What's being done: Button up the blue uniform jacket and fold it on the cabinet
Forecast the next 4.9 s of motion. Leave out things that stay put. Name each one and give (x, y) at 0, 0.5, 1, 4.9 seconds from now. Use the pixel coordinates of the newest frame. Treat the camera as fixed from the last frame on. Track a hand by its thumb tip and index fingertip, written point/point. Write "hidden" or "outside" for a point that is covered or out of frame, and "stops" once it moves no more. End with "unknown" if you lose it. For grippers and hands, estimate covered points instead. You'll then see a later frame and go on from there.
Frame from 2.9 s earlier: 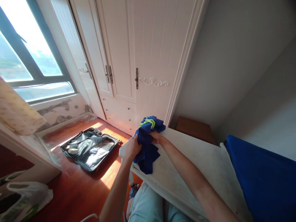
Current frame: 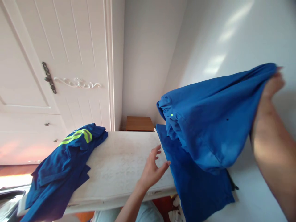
blue uniform jacket with reflective stripes: (65, 166) (65, 166) (65, 166) (112, 170)
blue uniform jacket with reflective stripes: hidden (200, 149) (184, 138) (171, 140)
left hand: (169, 162)/(161, 146) (165, 164)/(142, 136) (121, 134)/(116, 133) unknown

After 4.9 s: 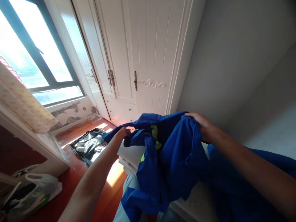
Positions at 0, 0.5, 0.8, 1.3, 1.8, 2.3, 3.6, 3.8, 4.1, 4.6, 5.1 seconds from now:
blue uniform jacket with reflective stripes: (160, 160) (159, 165) (161, 170) (157, 170) (150, 169) (151, 172) (150, 172) (148, 172) (148, 174) (147, 175) (151, 175)
right hand: (184, 114)/(184, 116) (185, 133)/(179, 129) (156, 144)/(154, 143) (153, 145)/(153, 146) (151, 146)/(152, 142) (156, 149)/(154, 151) (150, 155)/(154, 151) (152, 150)/(155, 155) (148, 143)/(150, 145) (157, 166)/(150, 147) (166, 146)/(161, 131)

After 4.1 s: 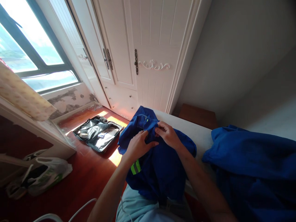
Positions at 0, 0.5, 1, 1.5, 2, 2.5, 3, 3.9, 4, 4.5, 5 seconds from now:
left hand: (156, 143)/(150, 141) (151, 133)/(145, 141) (157, 133)/(149, 140) (155, 141)/(149, 146) (156, 147)/(155, 143) (160, 148)/(160, 146) (159, 146)/(158, 142) (161, 145)/(158, 142) (161, 145)/(158, 143) (157, 142)/(151, 140) (148, 138)/(145, 134)
right hand: (154, 128)/(156, 130) (163, 149)/(157, 132) (173, 131)/(168, 116) (162, 148)/(157, 138) (160, 143)/(159, 145) (163, 147)/(161, 151) (161, 144)/(161, 146) (162, 142)/(162, 142) (162, 142)/(162, 143) (167, 136)/(169, 137) (161, 152)/(163, 145)

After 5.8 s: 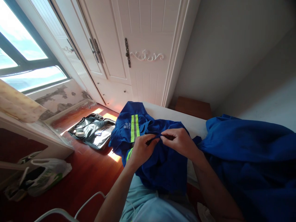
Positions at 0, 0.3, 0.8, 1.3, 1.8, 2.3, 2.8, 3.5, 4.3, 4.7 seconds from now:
left hand: (158, 139)/(159, 143) (158, 138)/(159, 144) (165, 142)/(162, 145) (163, 143)/(160, 143) (147, 127)/(150, 129) (156, 144)/(155, 142) (159, 144)/(153, 154) (165, 150)/(159, 144) (164, 146)/(165, 143) (163, 145)/(163, 143)
right hand: (162, 138)/(159, 139) (163, 139)/(160, 140) (162, 138)/(160, 138) (163, 137)/(162, 137) (163, 140)/(167, 136) (169, 140)/(168, 143) (167, 145)/(164, 141) (167, 147)/(163, 148) (169, 145)/(168, 149) (165, 146)/(165, 149)

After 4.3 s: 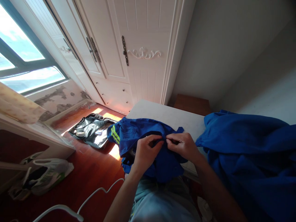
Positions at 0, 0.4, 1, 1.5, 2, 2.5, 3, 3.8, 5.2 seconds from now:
blue uniform jacket with reflective stripes: (150, 148) (149, 148) (150, 149) (148, 147) (147, 144) (148, 144) (148, 144) (145, 144) (143, 145)
left hand: (162, 141)/(163, 138) (161, 140)/(161, 138) (160, 142)/(161, 138) (161, 140)/(162, 136) (162, 135)/(159, 134) (164, 136)/(161, 135) (161, 137)/(167, 135) (162, 139)/(162, 137) (162, 137)/(157, 138)
right hand: (167, 140)/(166, 144) (163, 141)/(163, 144) (163, 140)/(164, 148) (165, 139)/(164, 145) (165, 135)/(161, 135) (165, 136)/(163, 138) (168, 139)/(169, 143) (165, 138)/(164, 138) (165, 135)/(165, 134)

